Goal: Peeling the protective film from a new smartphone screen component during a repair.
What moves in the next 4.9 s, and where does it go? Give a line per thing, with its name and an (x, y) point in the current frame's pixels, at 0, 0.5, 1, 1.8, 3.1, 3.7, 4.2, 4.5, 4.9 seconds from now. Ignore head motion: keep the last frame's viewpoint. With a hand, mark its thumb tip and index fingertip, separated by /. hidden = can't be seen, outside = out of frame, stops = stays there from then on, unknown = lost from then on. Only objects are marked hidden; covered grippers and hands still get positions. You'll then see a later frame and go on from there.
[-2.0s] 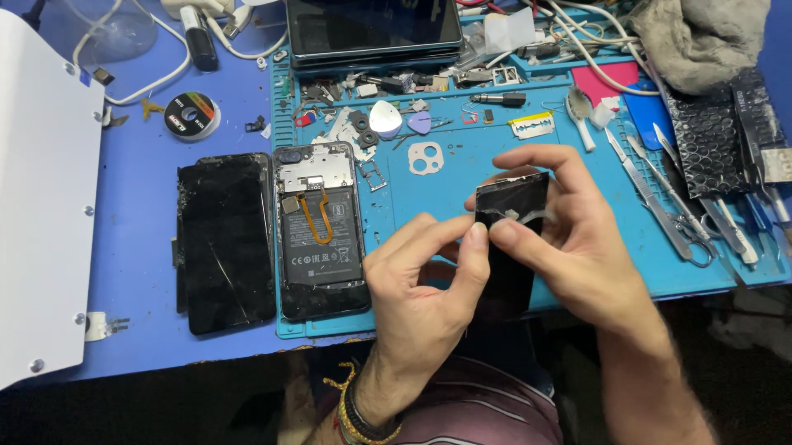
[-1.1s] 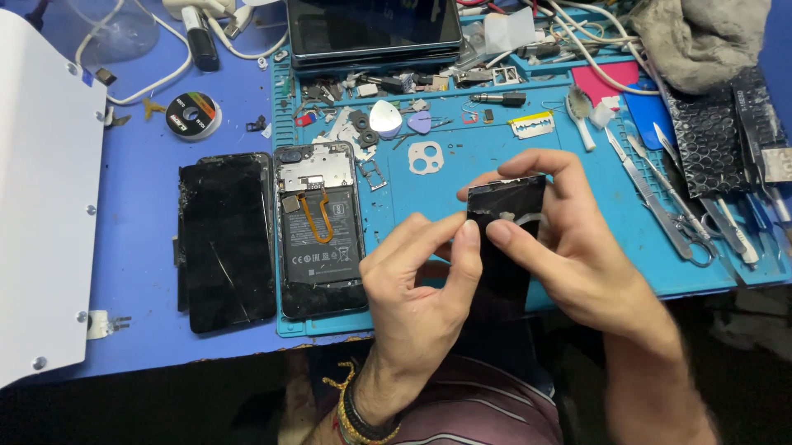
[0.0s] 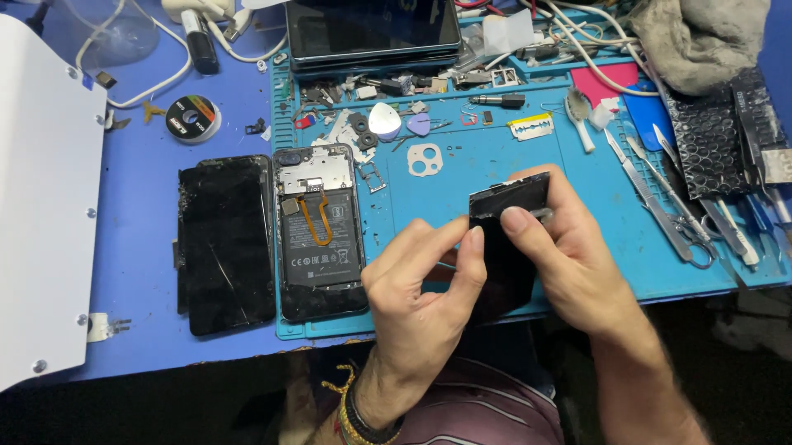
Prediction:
crumpled scrap of clear film: (540, 214) (518, 219) (528, 215) (537, 217) (543, 224) stops
right hand: (511, 213)/(506, 204) (549, 213)/(511, 191) (517, 226)/(509, 185) (513, 227)/(518, 185) (533, 240)/(514, 169) (518, 241)/(527, 171) (558, 226)/(547, 183) (535, 246)/(548, 177) (551, 231)/(553, 200)

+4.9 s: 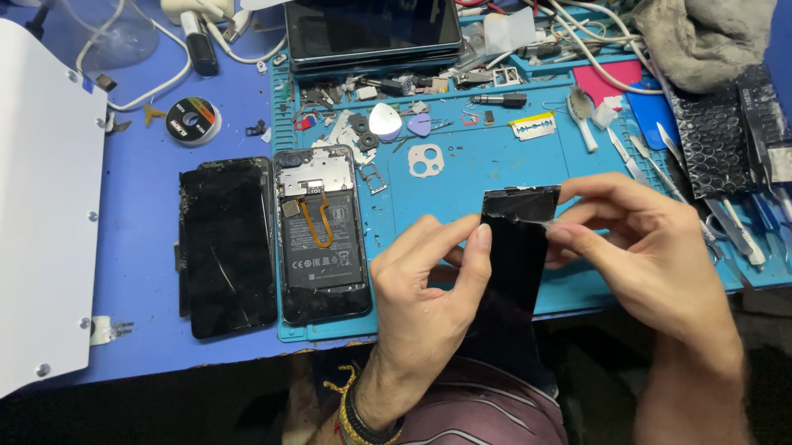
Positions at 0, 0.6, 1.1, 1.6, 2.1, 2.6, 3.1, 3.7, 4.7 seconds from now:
black smartphone display panel: (514, 257) (512, 257) (516, 260) (525, 263) (509, 247) (488, 255) (488, 256) (472, 255) (471, 249)
crumpled scrap of clear film: (548, 226) (552, 231) (553, 226) (554, 221) (555, 216) (536, 223) (553, 219) (574, 215) (542, 179)
left hand: (483, 230)/(489, 229) (483, 232)/(489, 227) (485, 232)/(489, 228) (494, 240)/(501, 237) (471, 234)/(477, 226) (504, 246)/(500, 221) (498, 244)/(492, 218) (488, 242)/(477, 218) (490, 244)/(474, 213)
right hand: (554, 230)/(556, 199) (593, 214)/(557, 170) (542, 235)/(553, 246) (568, 243)/(552, 214) (571, 228)/(563, 201) (517, 228)/(536, 212) (538, 217)/(533, 212) (581, 214)/(588, 190) (519, 181)/(547, 146)

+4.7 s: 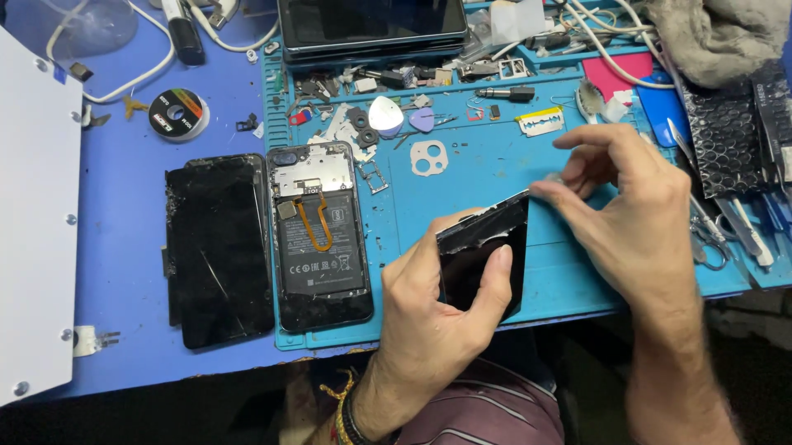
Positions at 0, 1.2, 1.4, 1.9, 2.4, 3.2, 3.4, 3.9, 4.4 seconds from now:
black smartphone display panel: (484, 257) (489, 260) (489, 260) (491, 264) (500, 263) (535, 241) (489, 196) (503, 182) (579, 143)
left hand: (505, 253)/(488, 219) (513, 255)/(494, 225) (514, 256)/(496, 226) (514, 260)/(498, 240) (531, 268)/(504, 238) (461, 232)/(422, 194) (471, 276)/(481, 222) (486, 240)/(498, 222) (469, 201)/(481, 156)
right hand: (530, 181)/(560, 145) (539, 202)/(554, 178) (540, 199)/(567, 181) (570, 184)/(577, 178) (619, 178)/(598, 158) (580, 256)/(585, 226) (536, 247)/(538, 205) (525, 239)/(489, 223) (590, 186)/(554, 173)

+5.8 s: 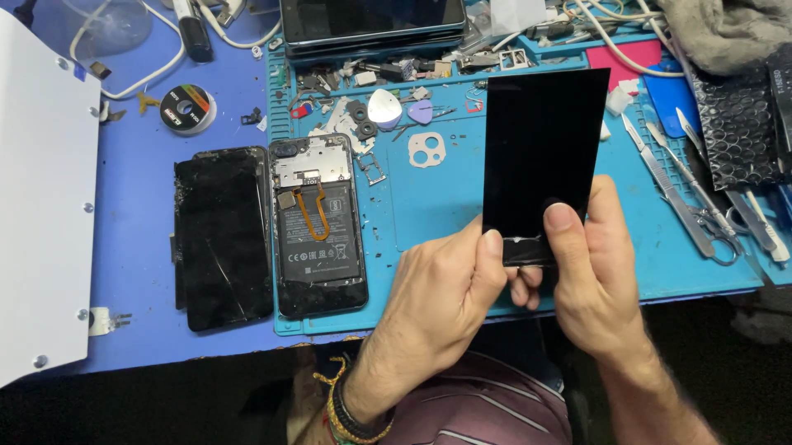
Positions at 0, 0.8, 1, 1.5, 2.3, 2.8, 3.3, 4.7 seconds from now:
black smartphone display panel: (541, 167) (566, 162) (556, 166) (571, 160) (557, 166) (547, 163) (569, 153) (528, 148)
left hand: (496, 238)/(509, 265) (496, 241)/(520, 289) (496, 233)/(524, 280) (515, 238)/(507, 271) (511, 247)/(519, 254) (511, 245)/(518, 255) (511, 236)/(511, 259) (493, 233)/(500, 235)
right hand: (558, 209)/(556, 217) (565, 208)/(567, 217) (564, 211)/(567, 218) (569, 213)/(573, 216) (560, 211)/(563, 215) (559, 208)/(562, 215) (580, 210)/(573, 205) (548, 233)/(528, 202)

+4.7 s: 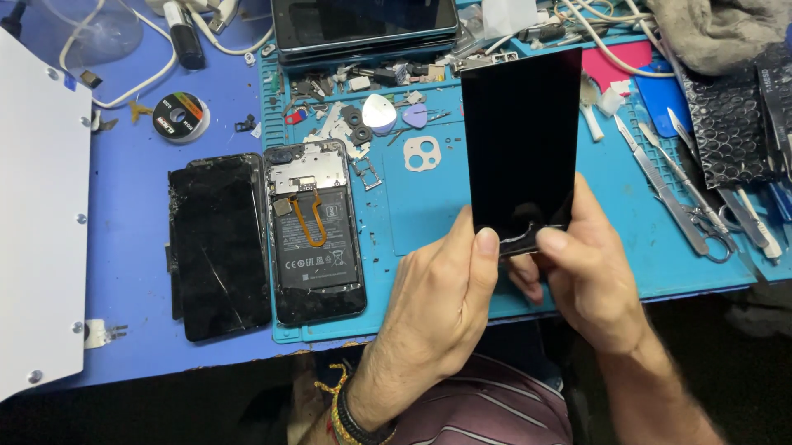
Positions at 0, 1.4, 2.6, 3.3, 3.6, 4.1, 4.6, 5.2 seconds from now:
black smartphone display panel: (522, 151) (527, 159) (478, 129) (503, 135) (494, 130) (498, 141) (491, 141) (487, 143)
left hand: (490, 236)/(496, 237) (484, 234)/(481, 249) (462, 228)/(465, 230) (480, 236)/(463, 217) (468, 227)/(458, 238) (476, 231)/(463, 244) (477, 224)/(464, 241) (471, 224)/(462, 245)
right hand: (544, 235)/(523, 204) (534, 234)/(510, 204) (546, 204)/(535, 200) (525, 214)/(523, 211) (529, 211)/(545, 242) (534, 215)/(536, 238) (534, 199)/(530, 210) (534, 203)/(522, 215)

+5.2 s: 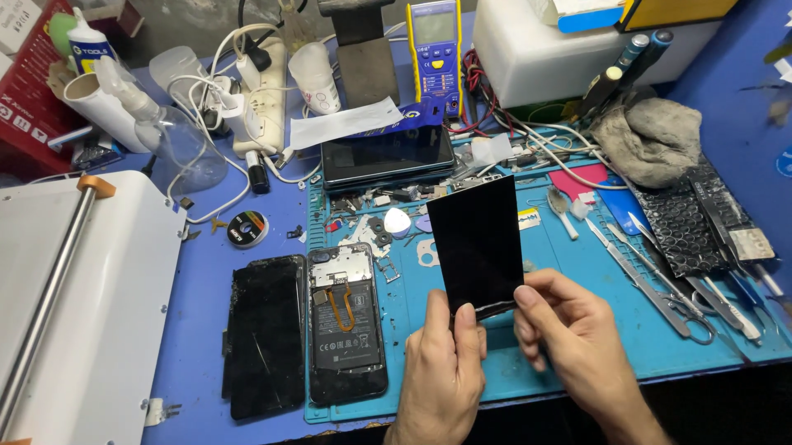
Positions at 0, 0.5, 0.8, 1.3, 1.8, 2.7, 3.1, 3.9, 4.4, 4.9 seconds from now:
black smartphone display panel: (478, 247) (475, 247) (470, 244) (467, 243) (455, 240) (506, 247) (501, 243) (482, 243) (527, 247) (521, 249)
left hand: (469, 310)/(464, 329) (468, 311)/(464, 328) (461, 305)/(461, 328) (458, 304)/(456, 328) (454, 308)/(452, 327) (461, 307)/(470, 325) (473, 308)/(472, 298) (468, 305)/(460, 315) (460, 307)/(485, 301) (476, 311)/(490, 293)
right hand: (521, 293)/(513, 303) (517, 300)/(508, 300) (531, 306)/(505, 289) (529, 307)/(505, 288) (533, 293)/(513, 288) (509, 306)/(509, 306) (506, 300)/(500, 300) (530, 307)/(497, 286) (505, 304)/(521, 264) (500, 305)/(526, 283)

